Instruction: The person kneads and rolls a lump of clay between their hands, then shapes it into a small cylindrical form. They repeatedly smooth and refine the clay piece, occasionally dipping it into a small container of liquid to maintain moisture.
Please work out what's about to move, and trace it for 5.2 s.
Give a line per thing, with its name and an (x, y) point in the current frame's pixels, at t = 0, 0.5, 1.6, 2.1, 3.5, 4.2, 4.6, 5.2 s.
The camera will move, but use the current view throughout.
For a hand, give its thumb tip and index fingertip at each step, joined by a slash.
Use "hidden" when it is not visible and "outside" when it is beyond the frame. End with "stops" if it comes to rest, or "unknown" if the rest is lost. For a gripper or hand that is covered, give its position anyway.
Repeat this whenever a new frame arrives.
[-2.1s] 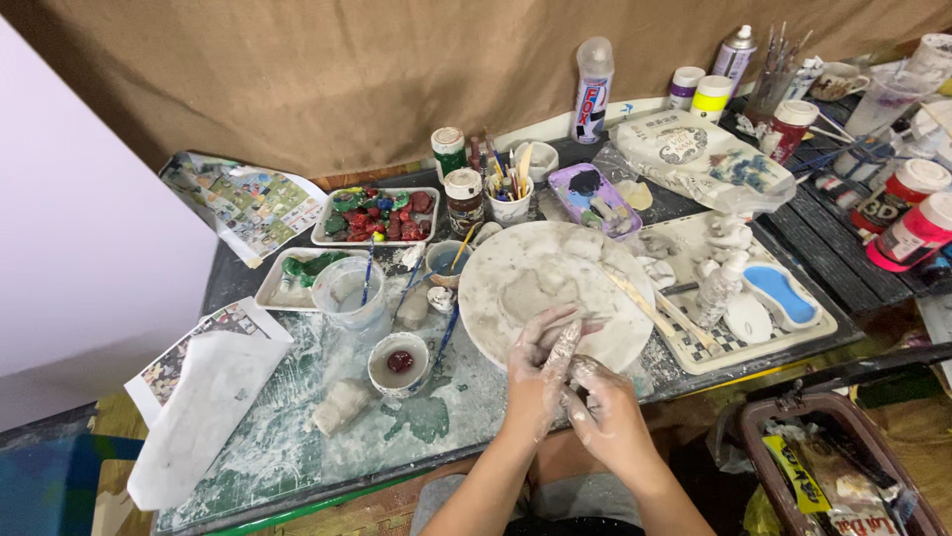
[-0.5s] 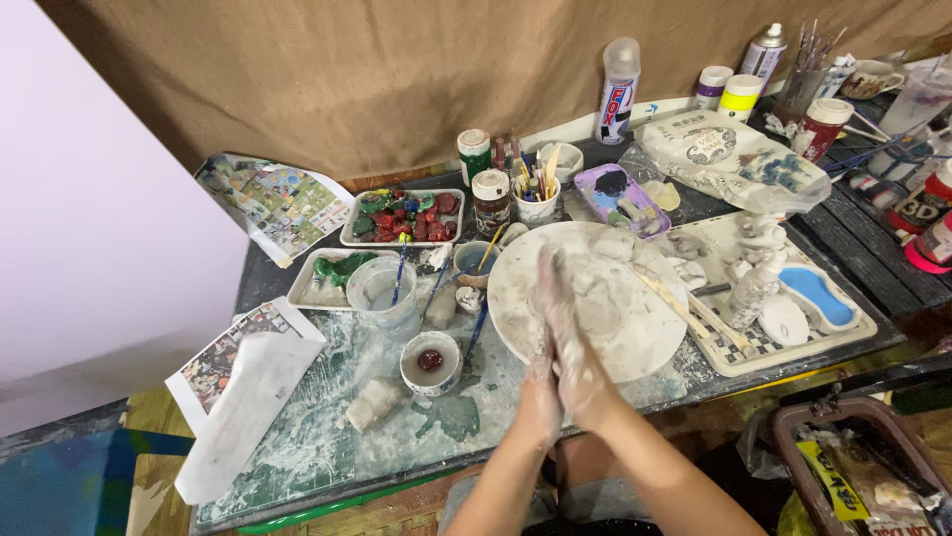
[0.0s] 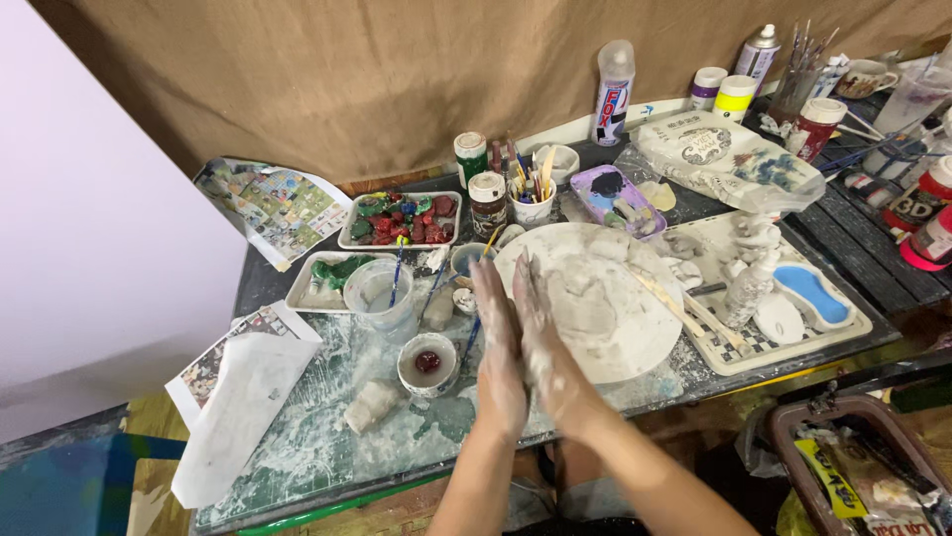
left hand: (506, 331)/(500, 283) (529, 320)/(534, 270) (500, 301)/(539, 265) (496, 307)/(510, 254) (534, 331)/(535, 265) (547, 309)/(554, 245) (557, 331)/(552, 265) (570, 293)/(580, 264)
right hand: (540, 346)/(523, 264) (572, 342)/(544, 281) (560, 350)/(551, 270) (551, 362)/(546, 275) (536, 380)/(532, 288) (587, 357)/(580, 276) (614, 351)/(609, 282) (626, 318)/(657, 257)

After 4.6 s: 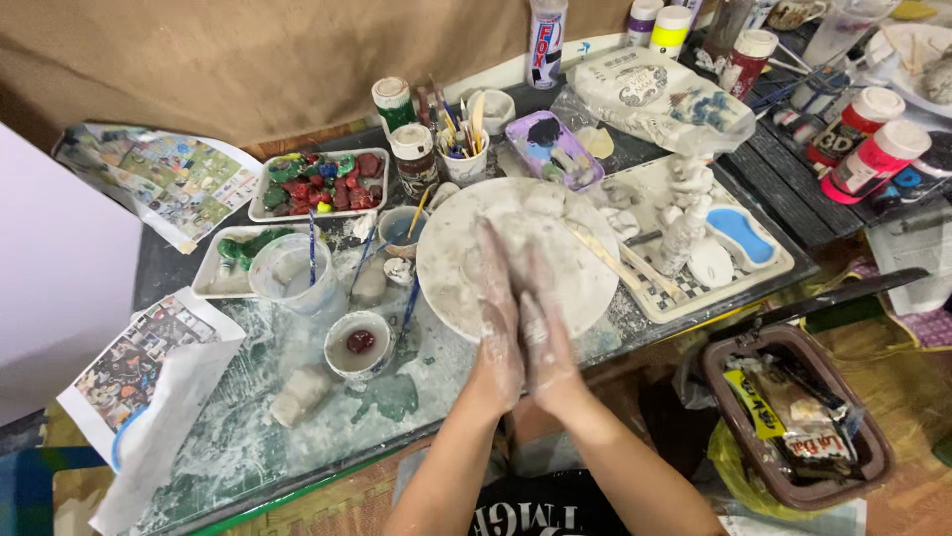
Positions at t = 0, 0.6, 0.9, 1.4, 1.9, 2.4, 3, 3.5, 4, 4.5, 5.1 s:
left hand: (482, 317)/(479, 242) (500, 270)/(513, 236) (500, 274)/(522, 253) (509, 281)/(524, 240) (479, 319)/(494, 237) (497, 295)/(507, 235) (528, 289)/(520, 227) (565, 326)/(528, 248) (546, 289)/(533, 236) (508, 291)/(502, 236) (526, 314)/(495, 259)
right hand: (543, 334)/(539, 257) (553, 298)/(584, 229) (544, 357)/(543, 255) (577, 309)/(550, 242) (560, 310)/(565, 237) (631, 287)/(580, 236) (577, 286)/(549, 235) (599, 279)/(567, 234) (570, 279)/(535, 250) (522, 355)/(533, 280) (528, 351)/(537, 259)

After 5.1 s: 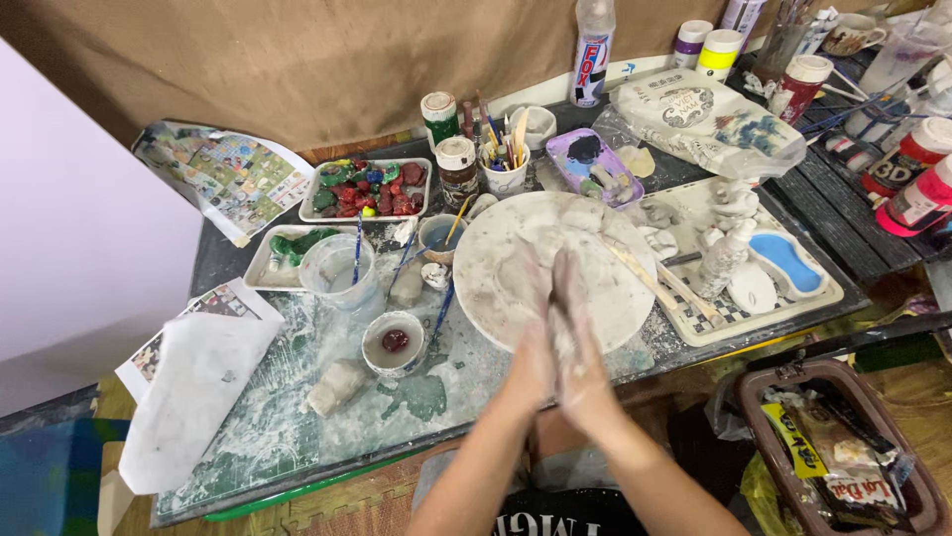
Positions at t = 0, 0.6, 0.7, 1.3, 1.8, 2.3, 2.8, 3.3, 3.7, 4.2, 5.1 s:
small gray clay ball: hidden hidden hidden (550, 321) (571, 323) (592, 326) (555, 334) (561, 362) (444, 375) (350, 386) (427, 340)
left hand: (561, 316)/(531, 261) (548, 301)/(560, 261) (548, 292)/(546, 246) (536, 282)/(565, 260) (531, 286)/(571, 256) (581, 310)/(562, 246) (521, 285)/(534, 235) (515, 319)/(533, 249) (476, 333)/(493, 292) (306, 374)/(311, 335) (354, 327)/(391, 281)
right hand: (562, 348)/(576, 261) (584, 336)/(582, 260) (603, 327)/(601, 251) (571, 328)/(574, 257) (569, 329)/(566, 260) (653, 276)/(593, 237) (573, 330)/(560, 263) (559, 350)/(591, 263) (491, 319)/(488, 253) (412, 387)/(405, 367) (443, 357)/(439, 324)

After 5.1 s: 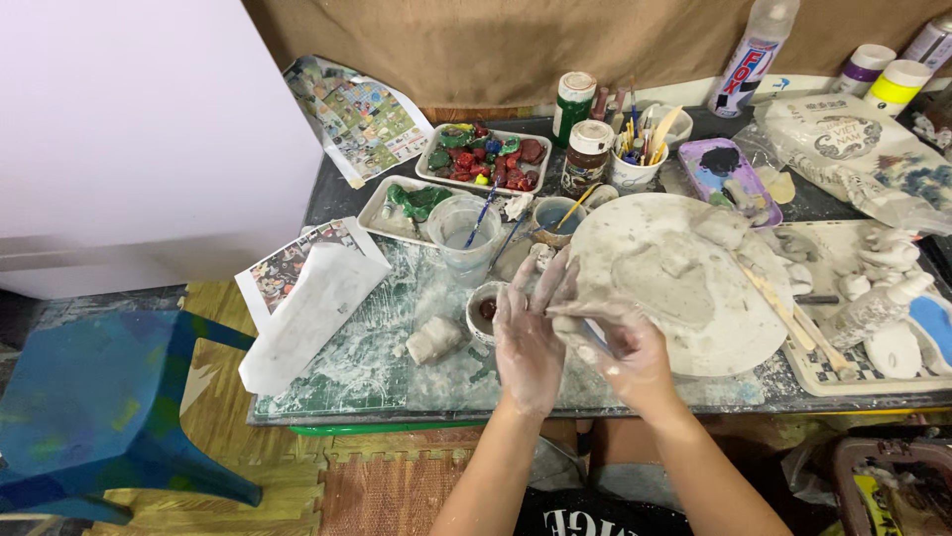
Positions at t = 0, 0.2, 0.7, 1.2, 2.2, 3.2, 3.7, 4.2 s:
small gray clay ball: (562, 323) hidden hidden hidden hidden hidden hidden (705, 400)
left hand: (499, 293)/(534, 257) (547, 293)/(564, 259) (617, 326)/(618, 278) (663, 316)/(648, 254) (746, 346)/(762, 272) (725, 378)/(758, 317) (686, 410)/(745, 366) (730, 432)/(805, 363)
right hand: (575, 344)/(579, 310) (568, 343)/(570, 307) (634, 325)/(649, 264) (690, 331)/(685, 261) (739, 313)/(714, 259) (736, 324)/(676, 291) (726, 369)/(673, 319) (712, 323)/(652, 305)

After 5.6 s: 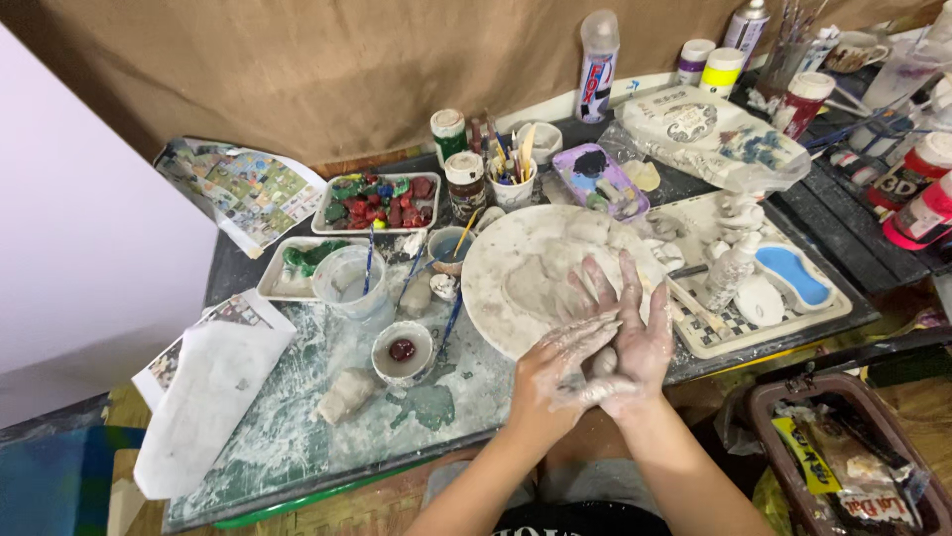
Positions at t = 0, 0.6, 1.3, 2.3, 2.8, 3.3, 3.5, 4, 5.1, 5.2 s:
small gray clay ball: (602, 362) (578, 343) (589, 354) (578, 357) (557, 354) (529, 359) (454, 365) (350, 377) (385, 369) (390, 370)
left hand: (618, 388)/(602, 339) (557, 333)/(558, 303) (590, 342)/(605, 330) (577, 343)/(590, 321) (534, 337)/(575, 331) (532, 364)/(534, 342) (424, 353)/(445, 343) (321, 390)/(338, 346) (353, 379)/(385, 339) (350, 379)/(386, 338)
right hand: (665, 291)/(617, 256) (589, 349)/(577, 338) (600, 357)/(589, 349) (583, 356)/(574, 343) (570, 361)/(562, 353) (536, 359)/(526, 345) (468, 358)/(464, 332) (405, 375)/(399, 343) (427, 425)/(391, 379) (429, 417)/(399, 368)

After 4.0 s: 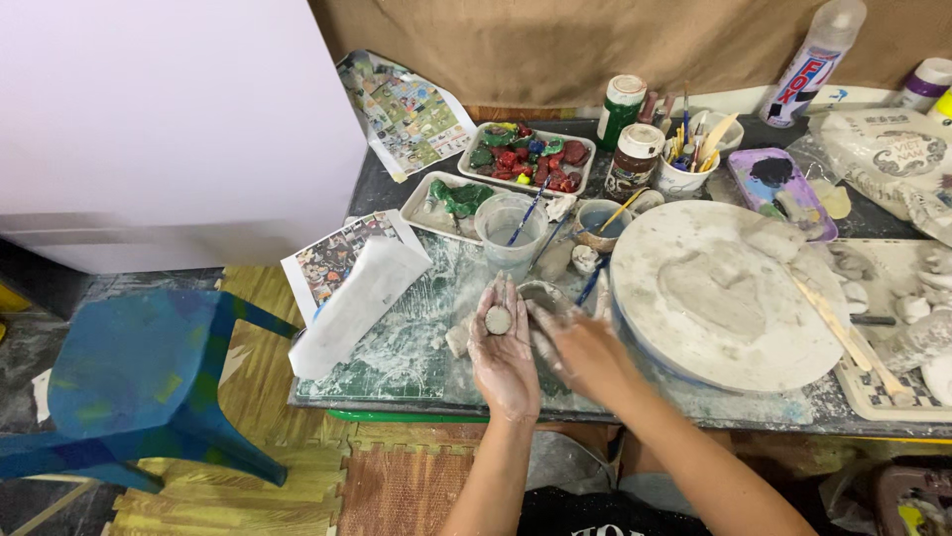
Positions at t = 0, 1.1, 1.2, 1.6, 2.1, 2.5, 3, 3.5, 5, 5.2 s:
small gray clay ball: (498, 320) (532, 322) (536, 325) (527, 324) (499, 321) (522, 322) (538, 325) (531, 322) (537, 326) (548, 325)
left hand: (471, 323)/(491, 286) (501, 322)/(536, 293) (501, 321)/(539, 293) (506, 317)/(523, 290) (480, 319)/(492, 290) (505, 321)/(524, 294) (524, 321)/(545, 298) (511, 317)/(530, 288) (477, 322)/(535, 293) (478, 331)/(527, 291)
right hand: (538, 334)/(538, 301) (554, 388)/(535, 334) (560, 382)/(543, 325) (565, 390)/(538, 331) (558, 335)/(552, 297) (539, 382)/(524, 327) (556, 379)/(543, 314) (553, 379)/(540, 317) (545, 367)/(529, 323) (559, 350)/(559, 308)

